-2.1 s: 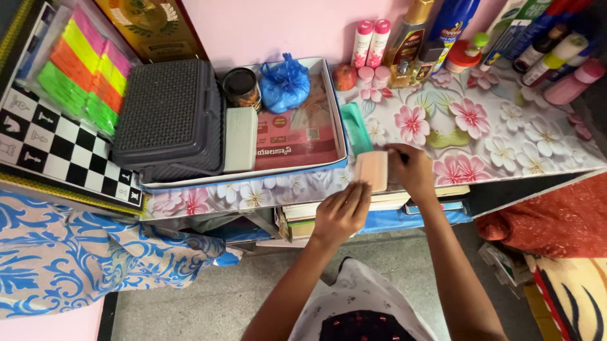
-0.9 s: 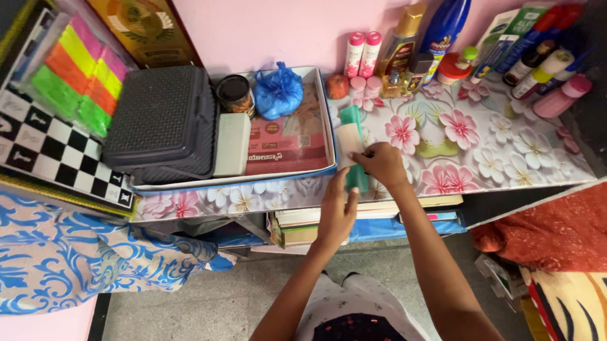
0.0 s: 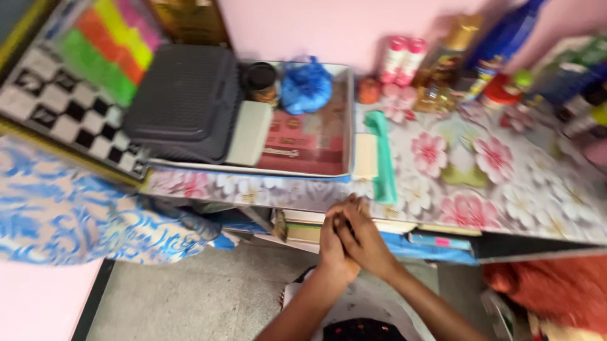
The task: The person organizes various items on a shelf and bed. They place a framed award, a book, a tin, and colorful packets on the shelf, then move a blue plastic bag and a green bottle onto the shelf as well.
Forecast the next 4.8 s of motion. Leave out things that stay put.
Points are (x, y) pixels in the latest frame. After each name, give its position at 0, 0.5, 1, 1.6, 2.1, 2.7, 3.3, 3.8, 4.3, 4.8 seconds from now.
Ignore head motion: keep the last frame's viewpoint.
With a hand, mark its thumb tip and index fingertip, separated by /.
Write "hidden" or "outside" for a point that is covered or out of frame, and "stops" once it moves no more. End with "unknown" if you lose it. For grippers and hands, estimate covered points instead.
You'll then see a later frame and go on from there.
small round tin: (262, 87) (262, 87) (244, 84) (265, 142) (316, 204) (458, 206) (460, 206) (458, 206) (461, 209) (458, 197)
round black tin lid: (260, 76) (260, 76) (243, 72) (263, 131) (313, 202) (464, 202) (468, 202) (467, 200) (475, 205) (468, 191)
left hand: (334, 207)/(353, 195) (270, 184)/(269, 162) (218, 163)/(222, 156) (284, 158)/(255, 107) (325, 226)/(299, 154) (473, 228)/(467, 182) (477, 229)/(468, 178) (474, 228)/(468, 179) (473, 227)/(469, 202) (476, 218)/(467, 172)
right hand: (339, 222)/(332, 213) (275, 226)/(269, 232) (253, 101)/(249, 86) (272, 149)/(270, 140) (296, 180)/(296, 171) (461, 184)/(462, 175) (474, 180)/(471, 172) (478, 183)/(463, 168) (466, 187)/(465, 189) (475, 177)/(479, 167)

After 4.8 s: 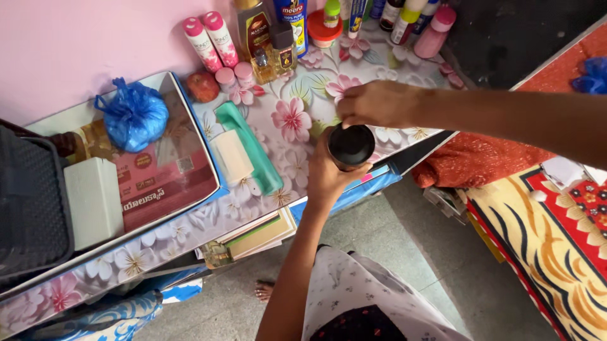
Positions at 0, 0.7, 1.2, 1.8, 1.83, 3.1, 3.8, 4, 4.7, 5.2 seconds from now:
round black tin lid: (352, 143) (349, 141) (350, 141) (353, 138) (353, 137) (382, 67) (368, 100) (368, 100) (369, 114) (348, 138)
small black clip-like item: hidden hidden hidden hidden hidden (396, 42) (383, 117) (369, 138) hidden hidden
right hand: (348, 129)/(347, 118) (345, 122)/(332, 115) (342, 124)/(338, 120) (352, 121)/(346, 115) (352, 121)/(347, 114) (403, 52)/(399, 31) (398, 83)/(376, 107) (398, 93)/(365, 118) (363, 133)/(366, 94) (344, 163)/(332, 122)

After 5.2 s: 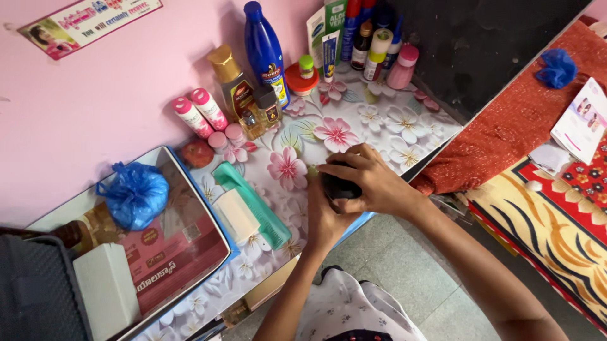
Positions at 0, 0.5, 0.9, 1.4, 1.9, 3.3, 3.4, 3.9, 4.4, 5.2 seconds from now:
small round tin: (341, 188) (339, 190) (341, 193) (342, 191) (370, 226) (314, 253) (314, 255) (220, 259) (70, 220) (93, 218)
round black tin lid: (340, 180) (339, 183) (342, 186) (342, 182) (373, 221) hidden hidden (219, 250) (56, 215) (78, 212)
left hand: (367, 202)/(332, 168) (355, 199)/(312, 166) (357, 201)/(325, 162) (361, 205)/(323, 169) (381, 248)/(355, 196) (340, 261)/(305, 218) (344, 261)/(311, 224) (245, 254)/(186, 236) outside (133, 289)/(129, 278)
right hand: (340, 205)/(323, 167) (327, 217)/(327, 165) (328, 219)/(330, 162) (333, 225)/(332, 182) (373, 264)/(364, 215) (297, 227)/(289, 192) (294, 232)/(288, 193) (224, 300)/(184, 232) (77, 240)/(44, 200) (188, 157)/(182, 154)

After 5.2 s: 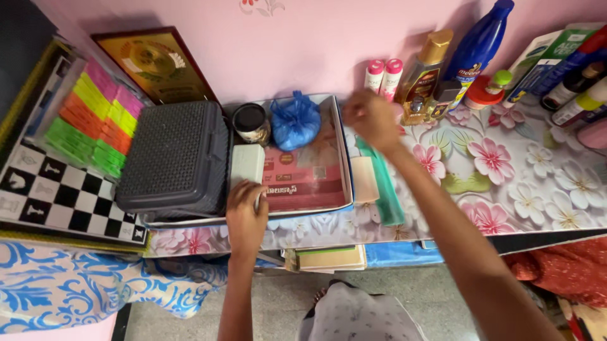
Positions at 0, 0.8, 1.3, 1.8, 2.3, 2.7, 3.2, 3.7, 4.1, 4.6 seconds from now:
small cream comb: (363, 179) (370, 168) (371, 179) (371, 176) (371, 176) (371, 176) (369, 177) (369, 167) (368, 164) (375, 162)
long green comb: (382, 182) (382, 182) (382, 182) (382, 182) (382, 182) (382, 182) (382, 182) (382, 182) (366, 182) (377, 176)
left hand: (263, 197)/(265, 187) (366, 188)/(369, 177) (365, 176)/(369, 168) (379, 110)/(382, 106) (380, 113)/(386, 99) (363, 142)/(368, 135) (360, 168)/(366, 158) (358, 170)/(360, 167) (360, 168)/(361, 167) (357, 159)/(358, 138)
right hand: (350, 113)/(347, 109) (367, 182)/(384, 148) (395, 165)/(394, 152) (398, 161)/(396, 154) (400, 161)/(397, 154) (391, 165)/(398, 161) (394, 165)/(399, 166) (367, 183)/(379, 156) (370, 176)/(382, 149) (379, 168)/(384, 149)

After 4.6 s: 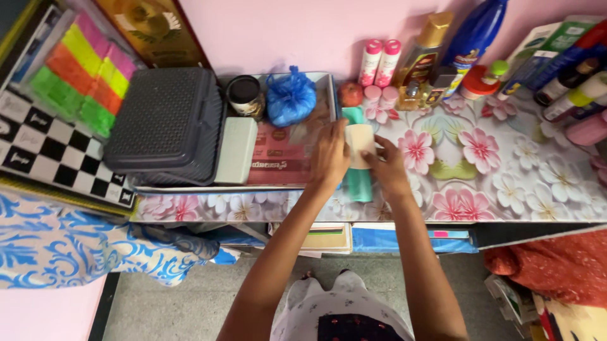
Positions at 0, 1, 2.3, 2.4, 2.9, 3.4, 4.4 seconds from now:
small cream comb: (359, 146) (296, 111) (353, 144) (351, 147) (348, 150) (358, 149) (346, 145)
long green comb: (358, 156) (291, 121) (363, 153) (360, 154) (369, 159) (383, 156) (395, 152)
left hand: (342, 142)/(343, 121) (290, 127)/(287, 113) (342, 173)/(350, 156) (342, 171)/(343, 162) (342, 166)/(342, 159) (349, 175)/(352, 160) (337, 168)/(339, 155)
right hand: (363, 153)/(371, 135) (339, 119)/(342, 100) (352, 186)/(373, 156) (358, 184)/(377, 161) (397, 187)/(395, 176) (383, 196)/(384, 174) (388, 182)/(394, 181)

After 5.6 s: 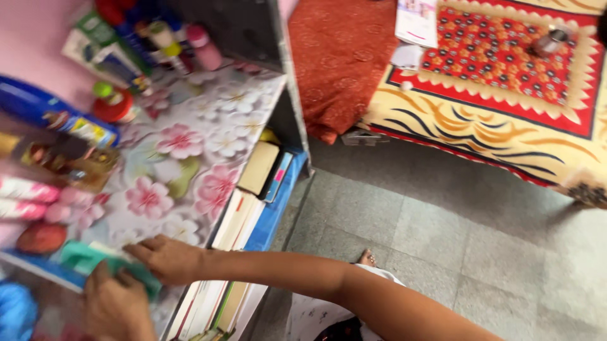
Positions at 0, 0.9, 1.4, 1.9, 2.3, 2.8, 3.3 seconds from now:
long green comb: (109, 268) (109, 256) (109, 256) (109, 256) (109, 256) hidden hidden
left hand: (119, 269)/(108, 266) (345, 173)/(347, 149) (357, 294)/(348, 278) outside (335, 273)/(323, 258) (328, 209)/(320, 198) (370, 114)/(369, 110)
right hand: (149, 273)/(124, 248) (356, 190)/(352, 159) (306, 271)/(289, 255) outside (354, 243)/(345, 223) (414, 156)/(408, 153) (423, 92)/(419, 92)

